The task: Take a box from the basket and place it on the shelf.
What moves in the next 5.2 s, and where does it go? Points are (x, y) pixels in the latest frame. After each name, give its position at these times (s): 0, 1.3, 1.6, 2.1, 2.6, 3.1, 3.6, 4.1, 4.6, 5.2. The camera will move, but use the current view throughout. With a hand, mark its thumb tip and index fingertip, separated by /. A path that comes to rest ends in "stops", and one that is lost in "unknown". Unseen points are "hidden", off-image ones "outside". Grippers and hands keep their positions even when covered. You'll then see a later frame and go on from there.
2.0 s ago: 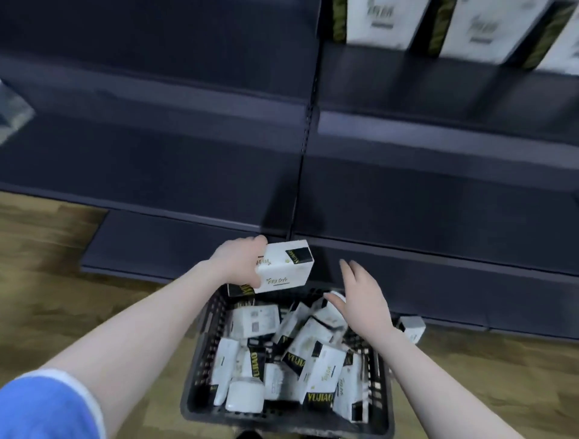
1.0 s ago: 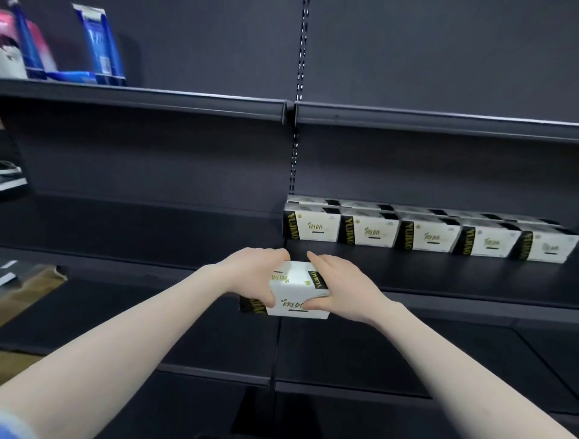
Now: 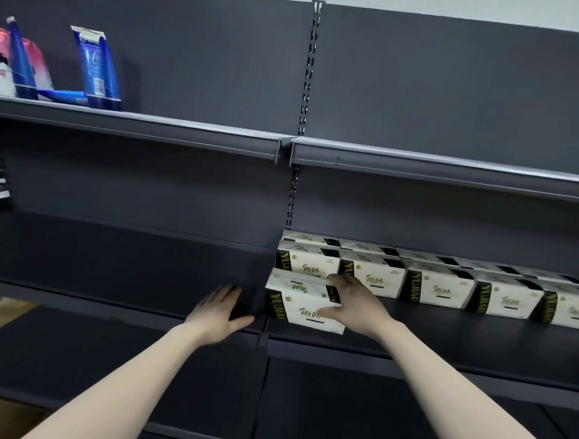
white and black tissue pack: (305, 301) (303, 276) (302, 276) (307, 278) stops
left hand: (254, 314)/(242, 281) (255, 311)/(249, 286) (255, 310)/(249, 286) (231, 416)/(225, 373) outside outside outside outside outside outside
right hand: (316, 307)/(325, 272) (320, 289)/(321, 262) (322, 293)/(322, 261) (299, 395)/(310, 365) outside outside outside outside outside outside

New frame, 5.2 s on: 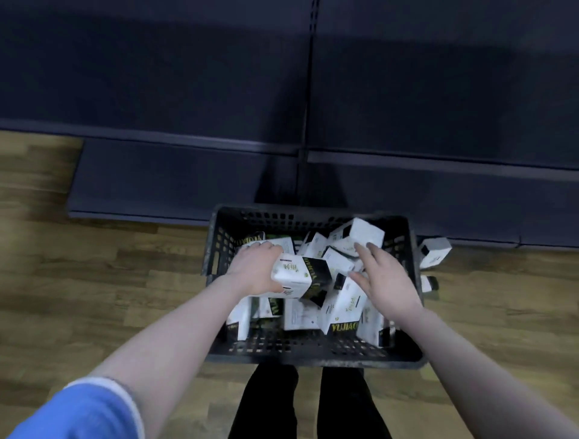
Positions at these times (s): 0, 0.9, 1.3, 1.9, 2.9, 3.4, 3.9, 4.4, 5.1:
white and black tissue pack: (294, 276) hidden hidden hidden hidden outside outside outside outside
left hand: (285, 288)/(281, 251) outside unknown

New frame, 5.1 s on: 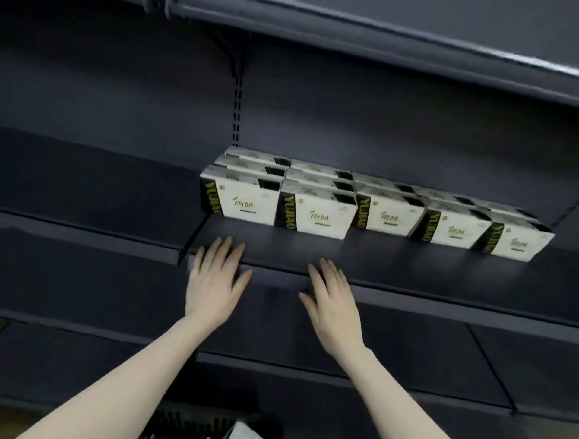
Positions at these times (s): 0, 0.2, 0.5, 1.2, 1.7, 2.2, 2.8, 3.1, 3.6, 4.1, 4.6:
white and black tissue pack: hidden outside outside outside outside outside (274, 368) (332, 315) (420, 263) (405, 248) (387, 243)
left hand: (247, 267)/(240, 249) (243, 312)/(239, 281) (194, 398)/(187, 364) outside outside outside (268, 376)/(277, 330) (335, 329)/(340, 277) (436, 273)/(435, 225) (400, 251)/(398, 208) (338, 261)/(319, 253)
right hand: (304, 289)/(313, 267) (287, 329)/(294, 305) (255, 409)/(263, 386) outside outside outside/(279, 438) (328, 380)/(345, 325) (388, 333)/(407, 274) (456, 275)/(460, 218) (436, 254)/(437, 220) (419, 256)/(423, 227)

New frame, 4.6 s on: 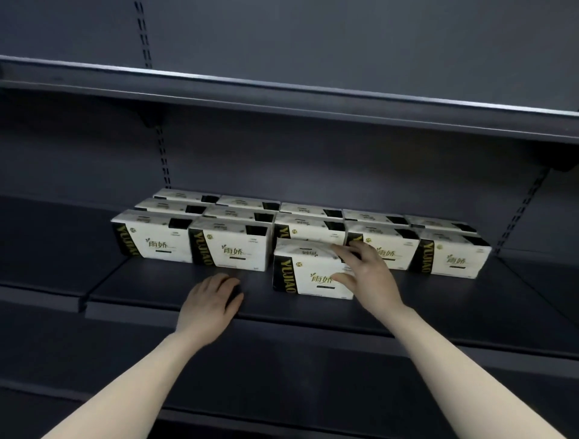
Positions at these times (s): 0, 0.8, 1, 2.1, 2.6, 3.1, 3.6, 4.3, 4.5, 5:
white and black tissue pack: (313, 270) (305, 254) stops
left hand: (243, 294)/(236, 286) (236, 298)/(234, 295) (241, 291)/(241, 278) (131, 423)/(135, 373) outside outside outside outside outside outside
right hand: (334, 281)/(336, 251) (324, 267)/(327, 240) (323, 276)/(331, 237) (246, 389)/(267, 355) outside outside outside outside outside outside

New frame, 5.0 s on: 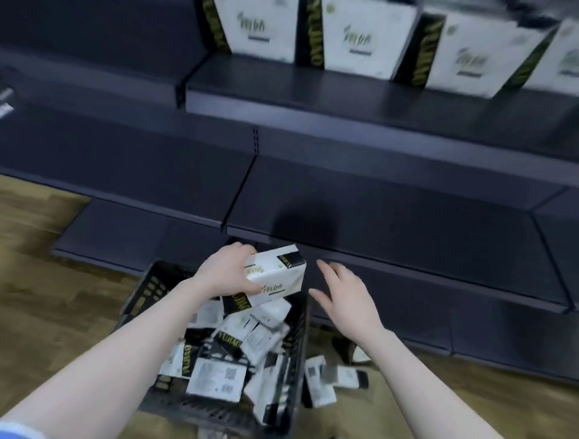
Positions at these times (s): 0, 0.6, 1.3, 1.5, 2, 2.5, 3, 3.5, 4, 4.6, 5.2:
white and black tissue pack: (267, 278) (413, 220) (562, 133) outside outside outside (557, 78) (548, 75) outside (577, 63) (577, 63)
left hand: (262, 289)/(260, 256) (421, 230)/(416, 185) outside outside outside (508, 111)/(480, 94) (507, 109)/(481, 91) (502, 112)/(480, 92) (532, 134)/(464, 106) (307, 197)/(294, 153) (197, 291)/(190, 263)
right hand: (311, 285)/(321, 256) (493, 217)/(509, 161) outside outside outside outside outside outside outside (432, 156)/(450, 129) (275, 287)/(289, 263)

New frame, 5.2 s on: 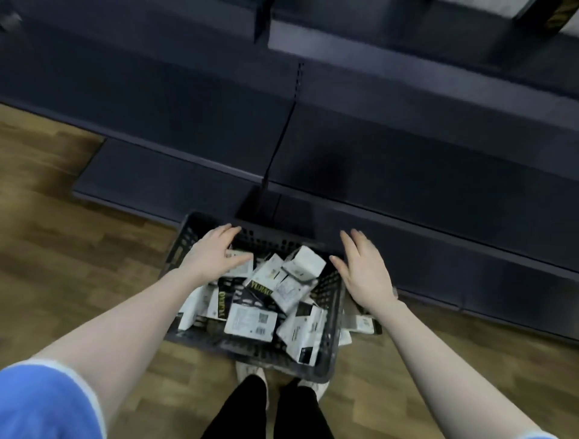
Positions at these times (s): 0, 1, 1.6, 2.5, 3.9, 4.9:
white and black tissue pack: (251, 322) (255, 323) (259, 321) (371, 265) outside outside
left hand: (252, 252)/(240, 223) (251, 327)/(253, 304) (253, 330)/(252, 306) (340, 270)/(335, 232) outside outside
right hand: (333, 254)/(345, 230) (289, 312)/(292, 303) (296, 325)/(296, 308) (380, 266)/(397, 226) outside outside

